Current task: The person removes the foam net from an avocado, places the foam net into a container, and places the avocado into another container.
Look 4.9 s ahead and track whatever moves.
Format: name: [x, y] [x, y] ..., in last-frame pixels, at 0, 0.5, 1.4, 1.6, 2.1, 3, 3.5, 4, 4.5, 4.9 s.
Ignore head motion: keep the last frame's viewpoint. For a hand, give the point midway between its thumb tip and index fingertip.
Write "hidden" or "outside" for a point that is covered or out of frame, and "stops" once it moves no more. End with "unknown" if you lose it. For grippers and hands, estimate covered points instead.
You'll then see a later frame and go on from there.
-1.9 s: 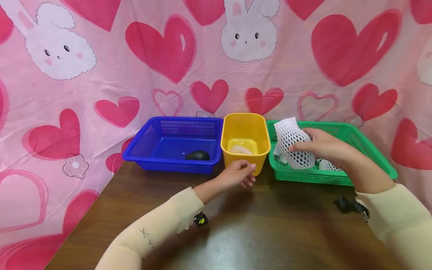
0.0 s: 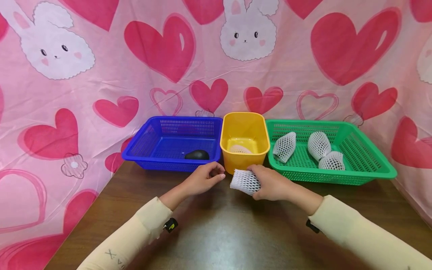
dark green avocado: [252, 184] [248, 187] [248, 192] [249, 192] stops
white foam net: [248, 182] [244, 186] [245, 191] [245, 192] [248, 191] [250, 191] stops
left hand: [224, 176] [225, 182] [223, 185] [223, 186] [224, 186] [231, 192] [233, 191] [234, 193] [237, 191] [238, 190]
right hand: [249, 184] [246, 189] [246, 193] [247, 193] [252, 189] [261, 194] stops

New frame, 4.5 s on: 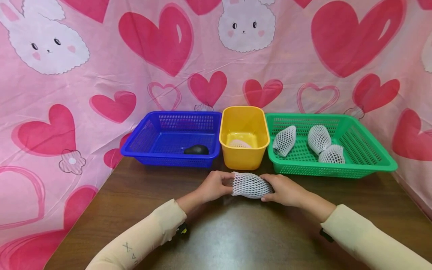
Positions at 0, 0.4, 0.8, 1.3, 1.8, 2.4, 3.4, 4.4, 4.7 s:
dark green avocado: [252, 185] [251, 185] [251, 185] [248, 186] [247, 185] [242, 183] [232, 183] [225, 181] [225, 180]
left hand: [237, 186] [238, 184] [235, 190] [240, 189] [240, 188] [239, 185] [233, 185] [224, 183] [222, 182]
right hand: [261, 189] [260, 189] [260, 189] [263, 190] [263, 193] [265, 195] [266, 195] [270, 193] [273, 192]

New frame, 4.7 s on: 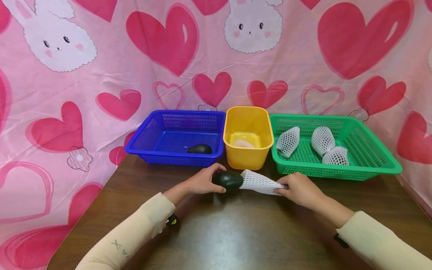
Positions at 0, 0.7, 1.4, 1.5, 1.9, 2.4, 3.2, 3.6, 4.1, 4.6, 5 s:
dark green avocado: [228, 180] [225, 179] [225, 181] [225, 181] [225, 182] [226, 184] [226, 185] [225, 184] [224, 184] [222, 184] [220, 186]
white foam net: [261, 183] [267, 173] [265, 133] [264, 128] [259, 117] [250, 120] [242, 133] [241, 134] [244, 135] [253, 128] [253, 128]
left hand: [226, 182] [223, 181] [223, 182] [223, 182] [223, 183] [224, 184] [223, 185] [222, 185] [221, 185] [219, 186] [218, 187]
right hand: [276, 193] [284, 184] [278, 148] [276, 143] [268, 132] [258, 133] [251, 144] [249, 143] [252, 138] [231, 131] [217, 153]

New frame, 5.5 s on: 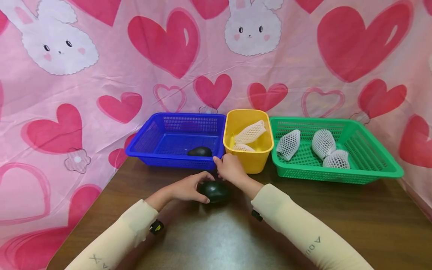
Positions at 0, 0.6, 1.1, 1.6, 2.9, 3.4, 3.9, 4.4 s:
dark green avocado: [214, 191] [202, 180] [183, 140] [180, 141] [180, 151] stops
left hand: [211, 193] [197, 181] [178, 143] [176, 142] [177, 151] [176, 153] unknown

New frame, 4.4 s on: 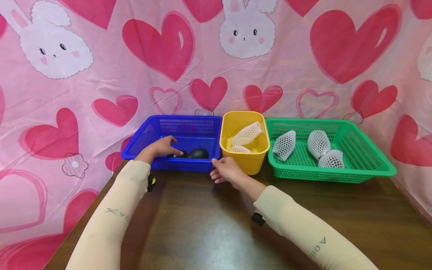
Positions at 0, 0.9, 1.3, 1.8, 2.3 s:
left hand: [177, 148] [194, 138] [216, 141] [238, 155] [263, 168]
right hand: [212, 165] [252, 148] [279, 140] [309, 136] [330, 133]

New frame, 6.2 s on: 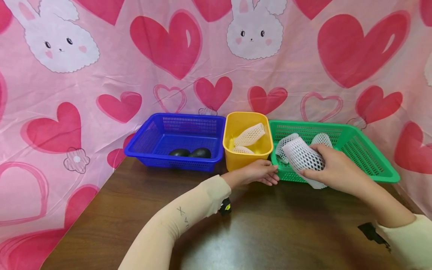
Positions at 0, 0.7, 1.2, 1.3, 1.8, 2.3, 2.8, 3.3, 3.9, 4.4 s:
dark green avocado: [307, 160] [280, 178] [267, 186] [264, 187] [254, 193] stops
white foam net: [303, 159] [277, 176] [263, 184] [261, 186] [251, 192] [250, 195] [252, 192] stops
left hand: [279, 172] [260, 177] [240, 179] [237, 180] [229, 187] [227, 189] [231, 191] [236, 191] [240, 194] [242, 195]
right hand: [307, 161] [278, 179] [266, 187] [264, 189] [254, 194] [254, 195] [260, 194] stops

